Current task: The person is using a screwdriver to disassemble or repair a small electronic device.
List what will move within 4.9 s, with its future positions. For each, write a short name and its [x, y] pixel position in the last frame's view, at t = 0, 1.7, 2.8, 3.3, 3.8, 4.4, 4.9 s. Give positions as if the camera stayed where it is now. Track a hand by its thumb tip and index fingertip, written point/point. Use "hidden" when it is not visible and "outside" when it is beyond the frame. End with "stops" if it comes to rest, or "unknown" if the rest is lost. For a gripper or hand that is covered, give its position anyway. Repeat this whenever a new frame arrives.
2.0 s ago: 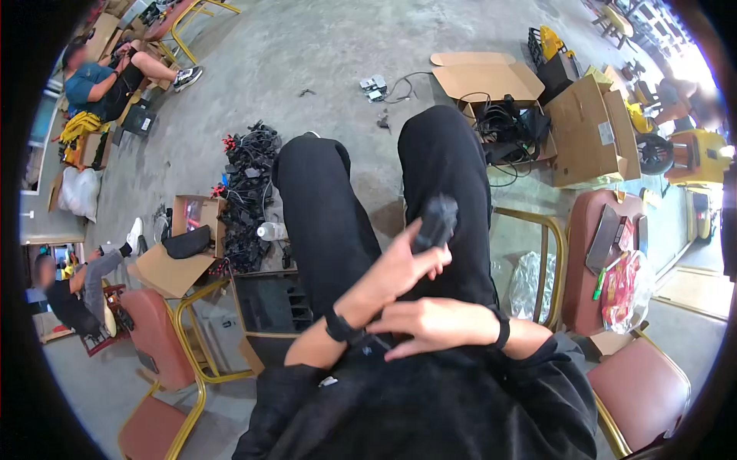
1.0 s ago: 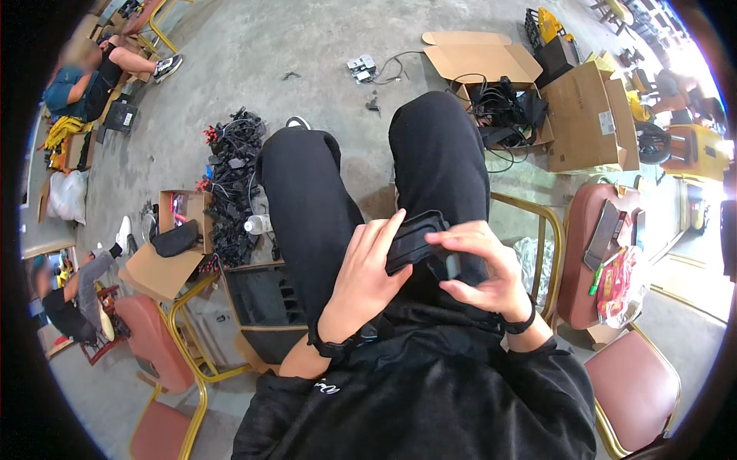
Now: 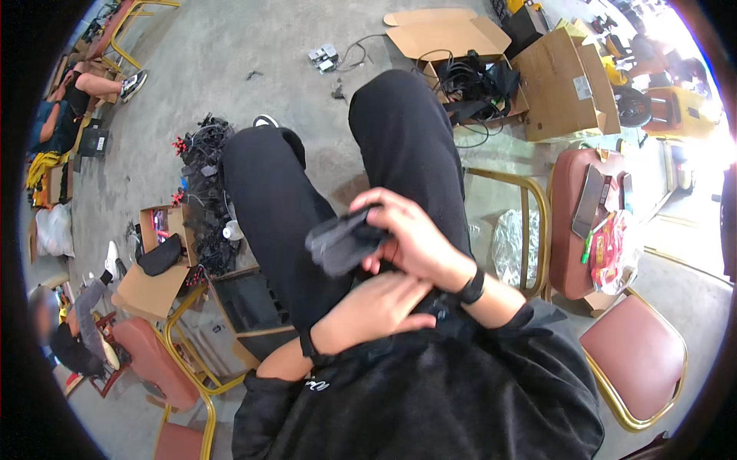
black plastic case: [347, 239] [399, 251] [612, 176] [622, 189] stops
left hand: [431, 321]/[429, 283] [372, 282]/[362, 232] [275, 200]/[255, 165] [212, 164]/[205, 131] [280, 95]/[286, 88] [334, 215]/[332, 196] [327, 162]/[336, 140]
right hand: [370, 215]/[355, 207] [433, 239]/[430, 219] [620, 186]/[618, 186] [661, 170]/[659, 155] [361, 54]/[361, 65] [234, 215]/[232, 214] [294, 128]/[294, 118]

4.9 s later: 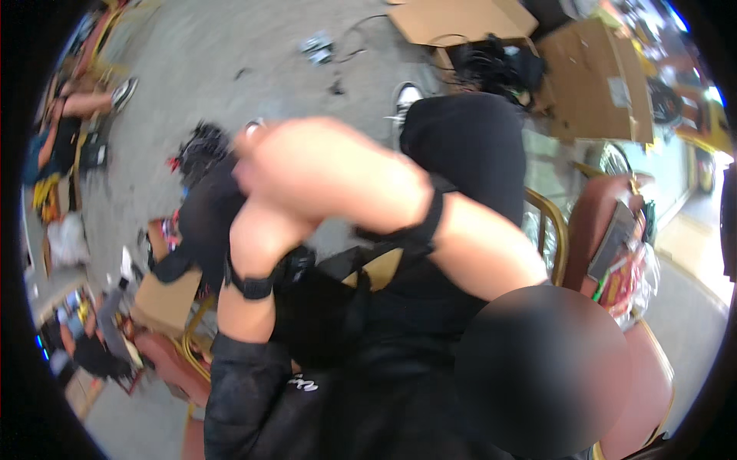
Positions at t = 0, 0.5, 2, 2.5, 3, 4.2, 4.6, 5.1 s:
black switch unit with short cable: hidden [244, 228] [293, 197] [226, 196] [229, 222] [298, 233] stops
plastic drink bottle with white cap: hidden [246, 238] [246, 238] [246, 238] [246, 238] [246, 233] [222, 242] [209, 296]
left hand: [316, 205]/[325, 179] [398, 105]/[395, 99] [308, 199]/[295, 204] [256, 180]/[254, 179] [279, 201]/[256, 195] [261, 226]/[241, 229] [247, 237]/[218, 230] [243, 299]/[172, 280]
right hand: [271, 181]/[271, 164] [383, 104]/[365, 80] [277, 246]/[245, 164] [285, 188]/[266, 141] [271, 243]/[247, 187] [287, 241]/[262, 228] [281, 241]/[249, 224] [277, 270]/[210, 208]

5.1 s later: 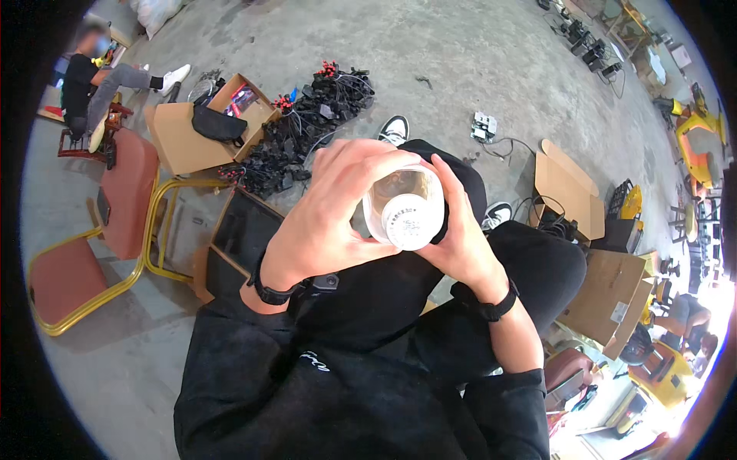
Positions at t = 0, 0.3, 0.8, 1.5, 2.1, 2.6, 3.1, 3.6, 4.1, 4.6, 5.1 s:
black switch unit with short cable: [340, 219] [340, 219] [340, 219] [340, 219] [341, 217] [340, 184] [484, 73] [583, 119] [512, 93] [516, 84] [518, 84]
plastic drink bottle with white cap: [404, 208] [407, 218] [308, 179] [309, 187] [309, 187] [309, 187] hidden hidden hidden hidden hidden
metal hex key: hidden hidden hidden hidden hidden hidden [440, 101] [571, 142] [485, 126] [492, 132] [488, 125]
left hand: [395, 236]/[411, 164] [410, 258]/[413, 173] [314, 184]/[301, 170] [340, 233]/[338, 213] [341, 234]/[333, 215] [347, 195]/[341, 198] [435, 77]/[460, 79] [536, 92]/[543, 114] [482, 81]/[477, 107] [492, 89]/[490, 117] [492, 84]/[489, 114]
right hand: [404, 241]/[435, 156] [405, 259]/[431, 170] [423, 240]/[421, 211] [407, 261]/[396, 225] [398, 252]/[387, 223] [405, 248]/[396, 214] [435, 172]/[467, 107] [562, 157]/[566, 154] [488, 144]/[497, 135] [493, 147]/[502, 135] [494, 137]/[486, 137]

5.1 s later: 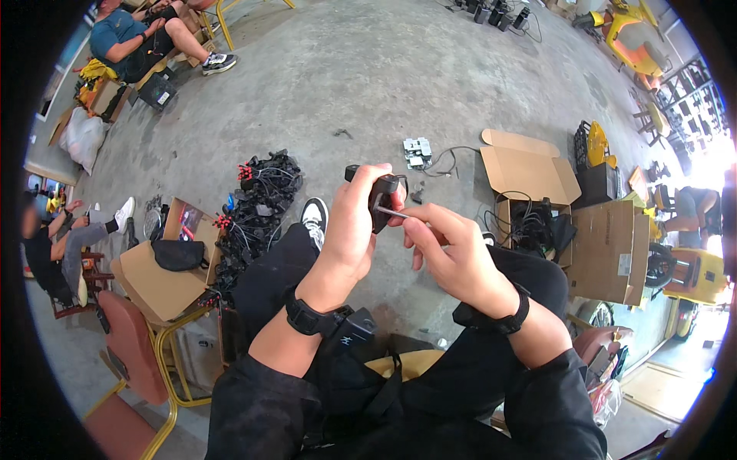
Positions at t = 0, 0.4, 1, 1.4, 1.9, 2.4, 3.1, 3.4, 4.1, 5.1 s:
metal hex key: [393, 213] [395, 215] [422, 226] [396, 225] [397, 214] [400, 224] [399, 213] [400, 222] [406, 213] [418, 242]
left hand: [378, 165]/[388, 201] [380, 168]/[395, 201] [367, 160]/[383, 200] [376, 164]/[393, 204] [383, 165]/[398, 190] [382, 167]/[396, 197] [386, 165]/[400, 200] [390, 161]/[402, 190] [397, 169]/[403, 195] [404, 185]/[394, 202]
right hand: [403, 227]/[396, 225] [417, 209]/[395, 231] [439, 233]/[443, 287] [411, 228]/[387, 263] [417, 208]/[393, 244] [401, 240]/[401, 222] [417, 208]/[394, 242] [405, 237]/[404, 224] [423, 201]/[400, 238] [388, 257]/[392, 248]

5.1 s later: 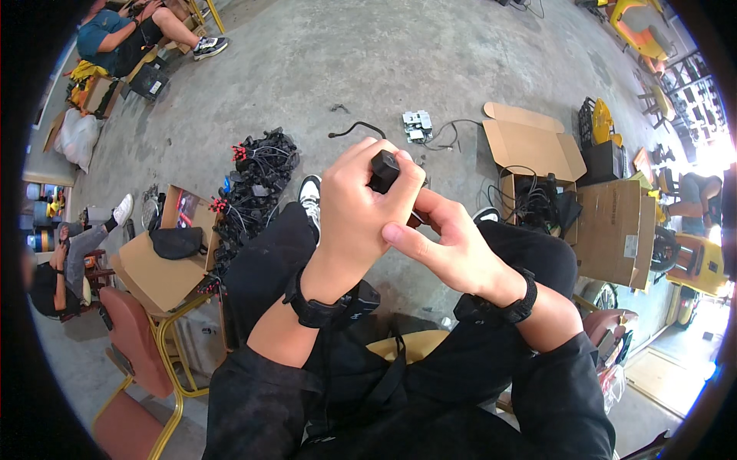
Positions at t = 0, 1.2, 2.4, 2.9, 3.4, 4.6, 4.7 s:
black switch unit with short cable: [385, 171] [390, 177] [389, 170] [389, 173] [391, 167] [386, 158] [403, 182]
metal hex key: [418, 217] [418, 221] [403, 195] [396, 192] [398, 195] [446, 188] [445, 192]
left hand: [402, 155]/[392, 174] [412, 165]/[395, 175] [384, 134]/[402, 167] [383, 134]/[399, 173] [389, 136]/[404, 169] [402, 142]/[407, 165] [427, 175]/[420, 185]
right hand: [385, 234]/[390, 224] [391, 241]/[390, 229] [404, 207]/[407, 198] [408, 197]/[399, 228] [398, 211]/[401, 221] [401, 227]/[411, 222] [402, 241]/[410, 240]

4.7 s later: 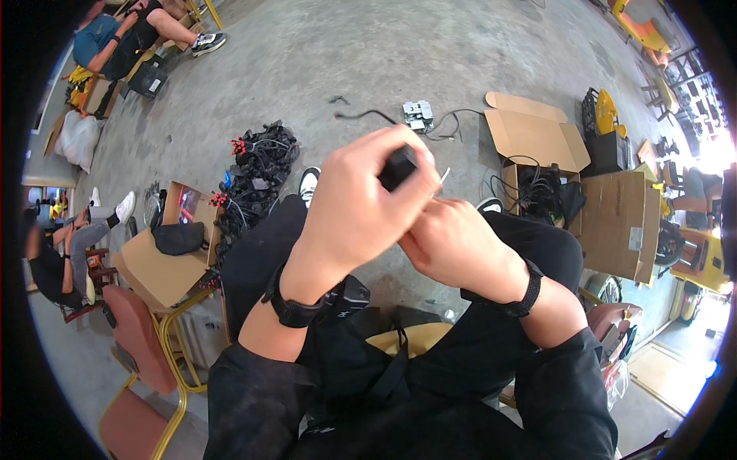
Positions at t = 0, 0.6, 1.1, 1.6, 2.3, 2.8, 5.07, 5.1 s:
black switch unit with short cable: [397, 168] hidden hidden hidden [333, 284] [359, 181] [359, 197] [360, 198]
metal hex key: [443, 179] [415, 206] [420, 204] [425, 199] [424, 161] [452, 170] outside outside
left hand: [421, 159]/[415, 170] [527, 433]/[531, 435] outside outside [311, 217]/[382, 251] [354, 134]/[373, 148] [351, 147]/[371, 164] [351, 148]/[371, 164]
right hand: [399, 230]/[408, 229] [384, 248]/[399, 241] [387, 248]/[398, 241] [391, 242]/[403, 235] [429, 164]/[423, 179] [468, 178]/[450, 191] unknown

